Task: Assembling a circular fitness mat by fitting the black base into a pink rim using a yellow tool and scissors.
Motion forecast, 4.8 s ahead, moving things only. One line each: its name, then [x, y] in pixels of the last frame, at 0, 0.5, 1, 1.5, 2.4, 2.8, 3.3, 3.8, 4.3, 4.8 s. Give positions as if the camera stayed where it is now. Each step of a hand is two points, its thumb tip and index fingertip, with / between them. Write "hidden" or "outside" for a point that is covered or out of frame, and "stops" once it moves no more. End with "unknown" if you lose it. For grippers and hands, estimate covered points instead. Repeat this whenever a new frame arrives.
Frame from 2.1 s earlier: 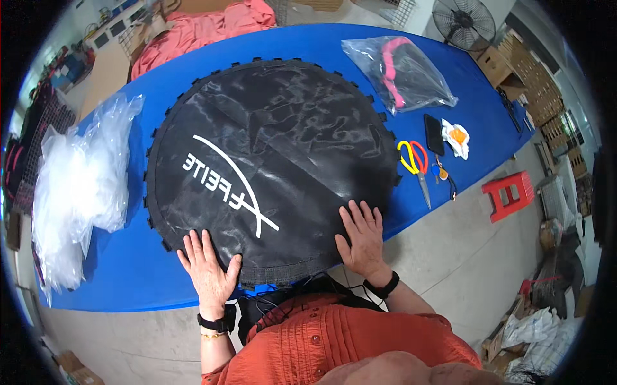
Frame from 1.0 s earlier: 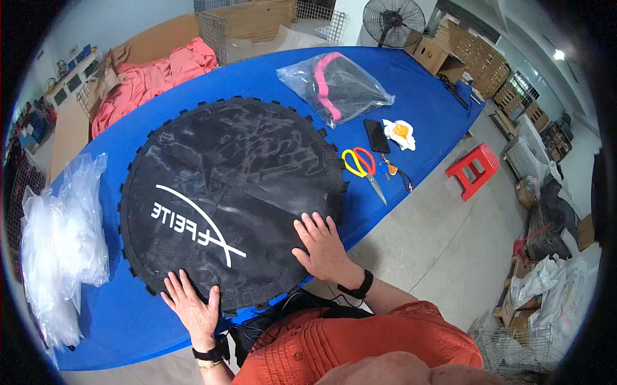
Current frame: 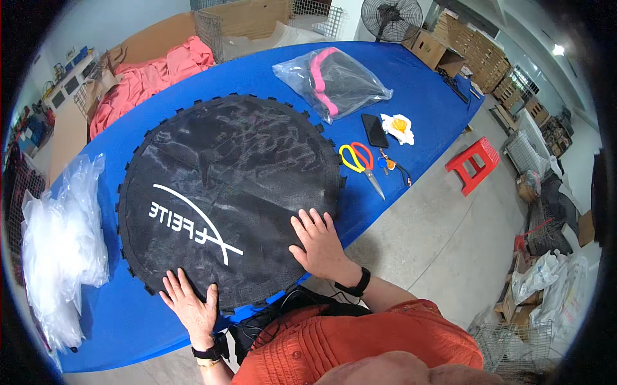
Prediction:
left hand: [211, 286]/[176, 270] [212, 288]/[193, 267] [226, 288]/[209, 267] unknown

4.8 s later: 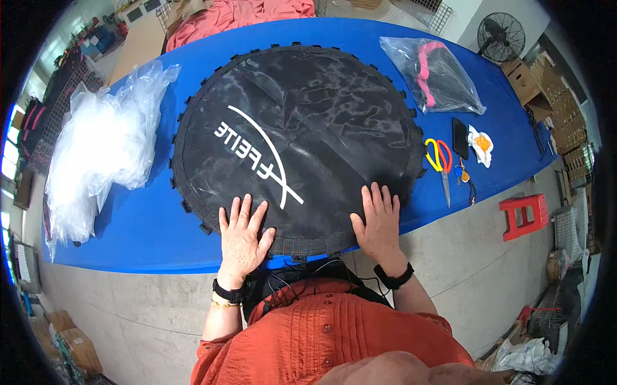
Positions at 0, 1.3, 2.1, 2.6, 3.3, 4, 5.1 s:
right hand: [354, 216]/[367, 188] [356, 214]/[368, 187] [360, 213]/[369, 186] [360, 213]/[370, 186] [352, 214]/[366, 187] [375, 203]/[389, 181] [372, 206]/[380, 186]

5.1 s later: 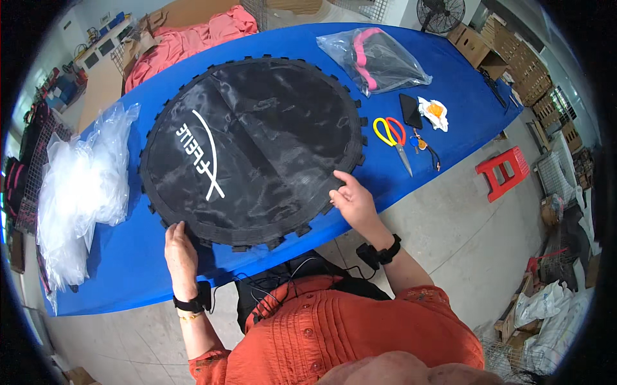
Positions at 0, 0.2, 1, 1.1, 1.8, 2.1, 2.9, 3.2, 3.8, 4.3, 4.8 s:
round black mat with white logo: [248, 146] [247, 148] [244, 155] stops
left hand: [182, 236]/[183, 223] [175, 240]/[171, 221] [199, 241]/[188, 227] [197, 241]/[187, 227] [292, 245]/[283, 216] [292, 244]/[284, 217] [269, 228]/[248, 203] stops
right hand: [331, 194]/[335, 174] [325, 204]/[322, 193] [316, 204]/[316, 189] [311, 211]/[311, 195] [303, 212]/[301, 192] [300, 212]/[297, 187] [279, 226]/[270, 196] [306, 197]/[302, 170] [335, 157]/[336, 133] [333, 145]/[335, 134] [336, 146]/[335, 135]

